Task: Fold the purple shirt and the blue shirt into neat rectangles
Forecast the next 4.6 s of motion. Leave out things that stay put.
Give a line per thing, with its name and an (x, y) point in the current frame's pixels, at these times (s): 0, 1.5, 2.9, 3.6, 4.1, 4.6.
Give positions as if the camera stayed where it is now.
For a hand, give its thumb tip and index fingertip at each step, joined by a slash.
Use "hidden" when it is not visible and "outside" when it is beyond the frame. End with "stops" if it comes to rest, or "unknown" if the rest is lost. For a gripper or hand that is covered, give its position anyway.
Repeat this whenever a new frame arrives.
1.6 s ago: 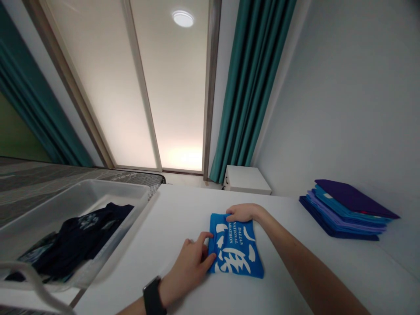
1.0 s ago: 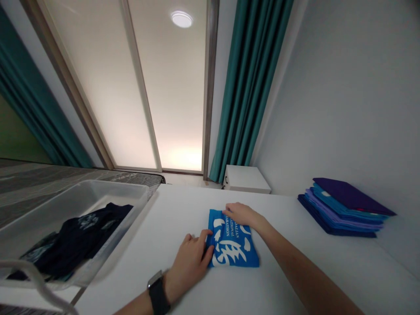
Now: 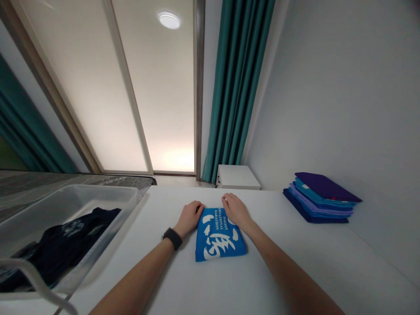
left hand: (203, 205)/(204, 211) (225, 241)/(226, 222) (199, 246)/(202, 245) (200, 258)/(204, 252) (199, 259)/(205, 256) (204, 259)/(205, 257)
right hand: (224, 201)/(223, 203) (237, 237)/(230, 229) (210, 230)/(207, 216) (237, 252)/(231, 244) (251, 255)/(242, 251) (247, 252)/(243, 248)

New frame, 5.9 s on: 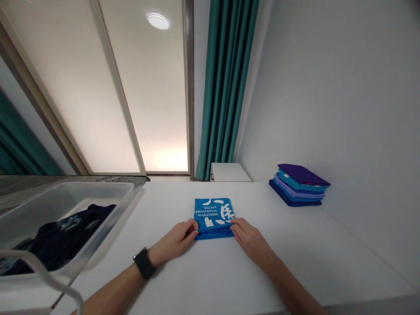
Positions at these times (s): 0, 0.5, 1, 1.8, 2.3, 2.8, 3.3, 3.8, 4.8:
left hand: (198, 231)/(196, 236) (197, 236)/(198, 235) (197, 236)/(197, 236) (188, 220)/(191, 221) (213, 215)/(212, 201) (223, 226)/(217, 205) (187, 197)/(189, 191) (221, 221)/(220, 204) (226, 225)/(222, 208)
right hand: (235, 230)/(229, 233) (239, 231)/(233, 235) (242, 230)/(236, 234) (238, 228)/(230, 215) (221, 208)/(218, 198) (218, 213)/(215, 202) (248, 195)/(242, 189) (227, 200)/(221, 196) (232, 198)/(223, 194)

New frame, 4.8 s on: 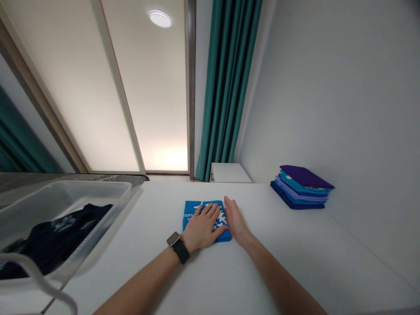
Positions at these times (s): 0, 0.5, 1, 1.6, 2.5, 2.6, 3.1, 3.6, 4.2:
left hand: (226, 228)/(222, 210) (225, 229)/(221, 209) (220, 222)/(218, 207) (182, 212)/(186, 203) (180, 197)/(188, 193) (176, 197)/(184, 191) (200, 229)/(200, 206) (183, 211)/(185, 199) (204, 245)/(214, 226)

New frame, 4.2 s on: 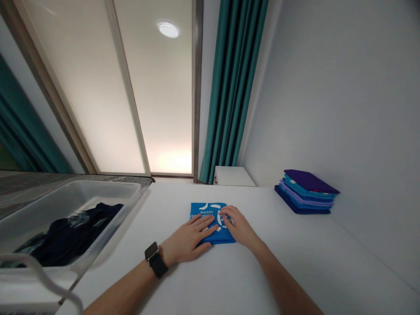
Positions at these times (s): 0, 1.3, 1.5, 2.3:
left hand: (209, 244)/(220, 226) (226, 243)/(227, 238) (226, 244)/(227, 241) (227, 238)/(228, 234)
right hand: (224, 218)/(218, 215) (239, 240)/(234, 237) (238, 242)/(232, 238) (235, 234)/(234, 230)

